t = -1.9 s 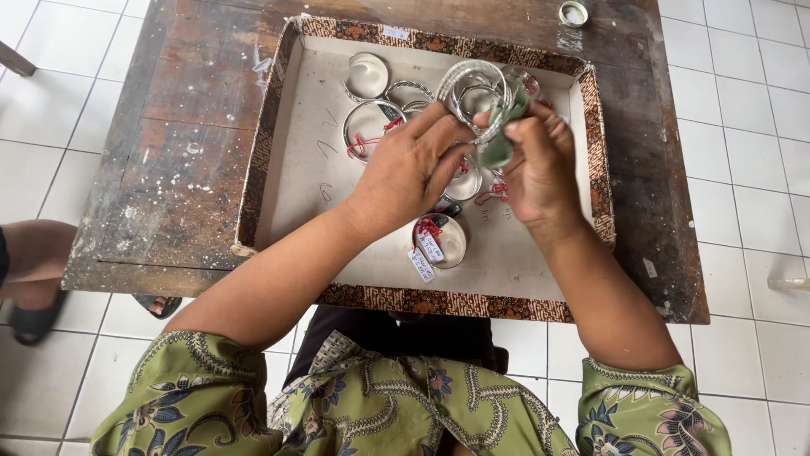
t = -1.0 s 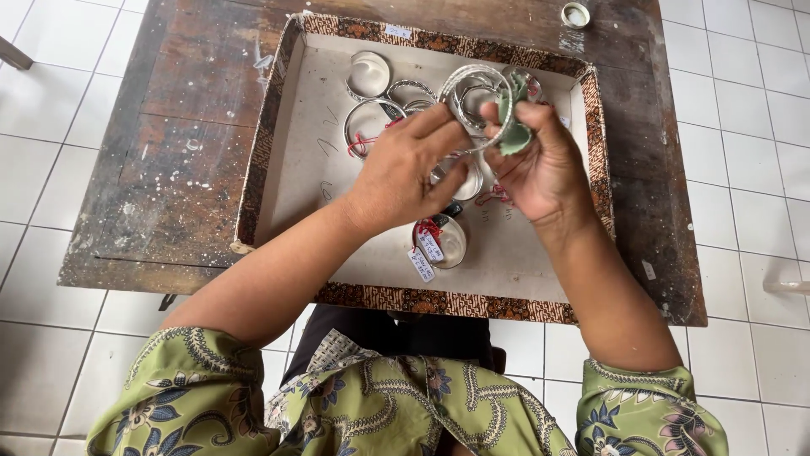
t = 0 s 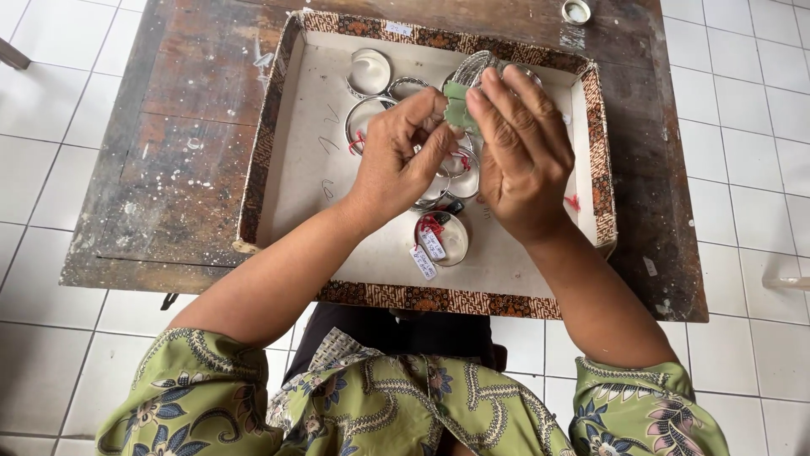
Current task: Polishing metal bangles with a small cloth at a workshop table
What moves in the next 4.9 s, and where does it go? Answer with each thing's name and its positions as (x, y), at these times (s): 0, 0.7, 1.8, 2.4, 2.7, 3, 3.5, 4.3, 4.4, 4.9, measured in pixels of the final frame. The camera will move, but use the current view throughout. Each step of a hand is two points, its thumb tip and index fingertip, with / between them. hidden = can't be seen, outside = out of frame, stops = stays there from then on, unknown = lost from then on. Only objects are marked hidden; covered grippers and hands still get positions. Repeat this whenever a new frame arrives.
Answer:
silver multi-band bangle: (471, 79) (482, 115) (491, 127) (480, 130) (491, 124) stops
small green cloth: (461, 108) (487, 79) (502, 95) (509, 98) (512, 100) (509, 105) (504, 114) (499, 102) (508, 97) (511, 90)
left hand: (457, 121)/(443, 140) (472, 133)/(459, 152) (480, 155)/(470, 166) (475, 135)/(474, 149) (480, 144)/(483, 163) (480, 146)/(470, 172) (489, 156)/(464, 176) (485, 156)/(483, 168) (482, 152)/(484, 167) (477, 141)/(468, 167)
right hand: (491, 119)/(473, 91) (507, 101)/(494, 54) (511, 104)/(505, 69) (496, 115)/(478, 97) (520, 102)/(510, 83) (514, 108)/(508, 81) (512, 120)/(508, 83) (499, 107)/(489, 87) (514, 107)/(498, 82) (522, 107)/(504, 75)

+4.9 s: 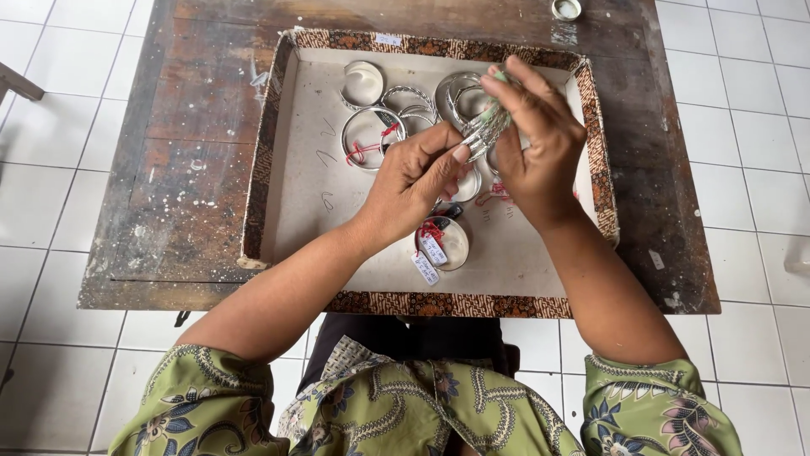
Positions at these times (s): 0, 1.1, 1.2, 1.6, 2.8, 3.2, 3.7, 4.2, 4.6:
silver multi-band bangle: (483, 132) (483, 137) (492, 143) (481, 136) (466, 146) (484, 137) (507, 148) (509, 139) (497, 137)
small green cloth: (496, 96) (483, 108) (485, 120) (489, 113) (484, 97) (498, 116) (479, 122) (471, 118) (474, 113)
left hand: (464, 149)/(458, 174) (469, 166)/(457, 186) (477, 175)/(473, 188) (473, 163)/(483, 150) (457, 137)/(458, 157) (466, 148)/(466, 170) (482, 184)/(481, 187) (480, 180)/(484, 181) (481, 168)/(483, 178)
right hand: (509, 112)/(488, 82) (483, 112)/(470, 90) (474, 118)/(449, 106) (475, 115)/(470, 88) (490, 120)/(471, 95) (496, 115)/(481, 86) (474, 116)/(442, 109) (486, 118)/(443, 88) (475, 117)/(471, 98)

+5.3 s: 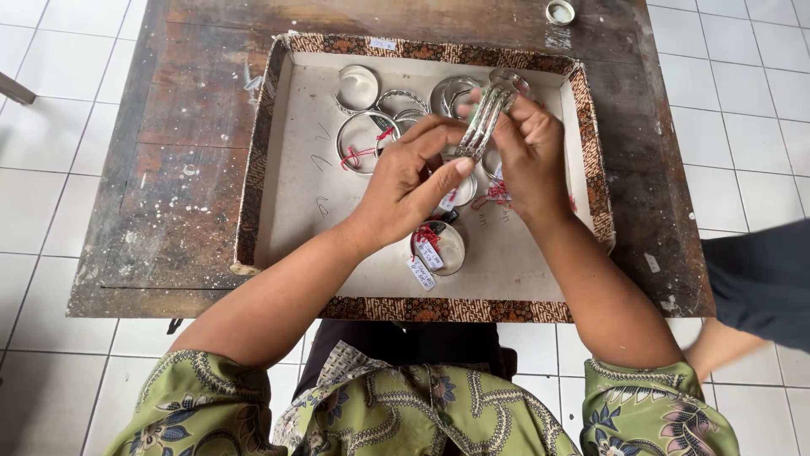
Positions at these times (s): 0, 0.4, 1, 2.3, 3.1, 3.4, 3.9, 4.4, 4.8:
silver multi-band bangle: (483, 124) (471, 127) (472, 134) (439, 101) (413, 129) (420, 131) (419, 136) (421, 128) (420, 138)
small green cloth: (499, 101) (493, 113) (493, 107) (464, 123) (480, 128) (483, 123) (436, 139) (440, 139) (430, 149)
left hand: (468, 158)/(478, 147) (462, 147)/(462, 180) (457, 146)/(461, 182) (390, 91)/(417, 97) (396, 89)/(406, 103) (403, 94)/(413, 104) (417, 103)/(423, 111) (430, 116)/(419, 100) (416, 109)/(425, 113)
right hand: (486, 109)/(472, 96) (483, 114)/(475, 91) (495, 118)/(487, 86) (451, 136)/(458, 111) (486, 114)/(454, 116) (497, 112)/(443, 109) (443, 143)/(447, 112) (443, 144)/(451, 166) (435, 153)/(439, 173)

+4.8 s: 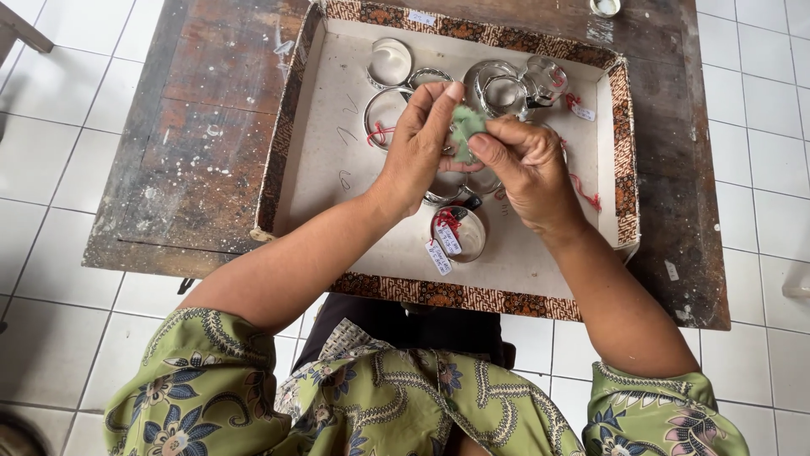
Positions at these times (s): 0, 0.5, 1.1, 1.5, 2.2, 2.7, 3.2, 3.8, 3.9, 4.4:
silver multi-band bangle: (456, 120) (455, 114) (462, 118) (470, 112) (461, 122) (455, 114) (468, 111) (455, 111) (458, 114) (467, 121)
small green cloth: (466, 133) (460, 134) (463, 142) (483, 143) (480, 151) (464, 141) (476, 140) (460, 139) (458, 144) (464, 145)
left hand: (456, 89)/(462, 96) (451, 78)/(469, 82) (454, 79)/(474, 84) (476, 101)/(477, 83) (447, 79)/(470, 88) (438, 68)/(469, 86) (478, 102)/(485, 86) (439, 69)/(469, 82) (447, 74)/(469, 84) (462, 90)/(477, 94)
right hand: (471, 138)/(473, 159) (477, 132)/(456, 128) (466, 150)/(462, 161) (489, 127)/(489, 167) (463, 163)/(448, 140) (468, 148)/(443, 129) (479, 136)/(492, 169) (477, 140)/(451, 133) (469, 143)/(448, 142) (473, 143)/(501, 177)

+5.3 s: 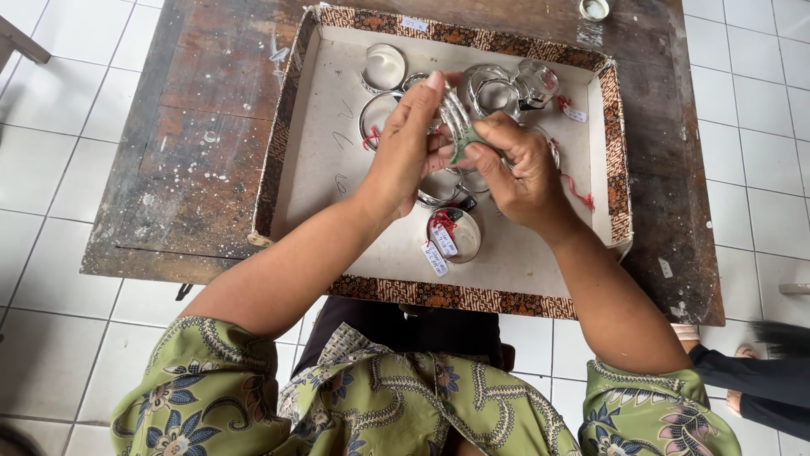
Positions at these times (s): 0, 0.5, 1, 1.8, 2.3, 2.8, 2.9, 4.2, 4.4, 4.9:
silver multi-band bangle: (454, 118) (459, 119) (467, 115) (469, 107) (467, 101) (467, 99) (462, 102) (485, 119) (499, 132) (501, 139)
small green cloth: (463, 147) (472, 148) (511, 147) (507, 136) (491, 141) (492, 148) (484, 148) (457, 135) (472, 126) (467, 130)
left hand: (442, 82)/(466, 80) (449, 89)/(460, 77) (487, 127)/(475, 83) (484, 129)/(465, 60) (474, 112)/(459, 44) (462, 97)/(461, 47) (447, 85)/(461, 56) (485, 153)/(495, 66) (495, 165)/(511, 91) (488, 173)/(520, 94)
right hand: (469, 144)/(455, 148) (488, 144)/(479, 138) (501, 138)/(488, 136) (503, 131)/(491, 124) (501, 138)/(491, 129) (492, 139)/(489, 145) (483, 140)/(481, 146) (479, 132)/(486, 126) (500, 119)/(510, 124) (480, 128)/(507, 133)

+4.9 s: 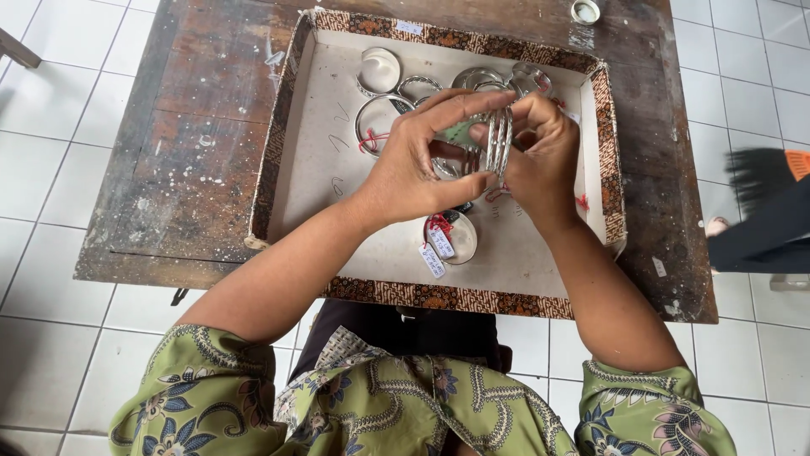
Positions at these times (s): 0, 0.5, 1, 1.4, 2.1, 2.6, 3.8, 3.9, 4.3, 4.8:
silver multi-band bangle: (495, 142) (488, 146) (489, 155) (484, 128) (469, 131) (474, 164) (480, 154) (478, 157) (477, 148) (471, 142)
small green cloth: (461, 133) (497, 193) (464, 155) (452, 138) (491, 113) (520, 143) (458, 133) (465, 138) (499, 159) (497, 168)
left hand: (482, 176)/(512, 97) (469, 179)/(523, 143) (475, 186)/(517, 122) (477, 164)/(494, 76) (463, 125)/(481, 94) (477, 124)/(491, 142) (490, 158)/(494, 113) (486, 145)/(488, 117) (473, 111)/(482, 122) (493, 192)/(494, 76)
right hand: (474, 130)/(500, 136) (483, 175)/(477, 158) (469, 140)/(484, 125) (465, 140)/(478, 132) (496, 109)/(510, 111) (490, 121)/(503, 142) (484, 132)/(497, 136) (493, 130)/(499, 136) (496, 109)/(497, 114) (489, 115)/(492, 124)

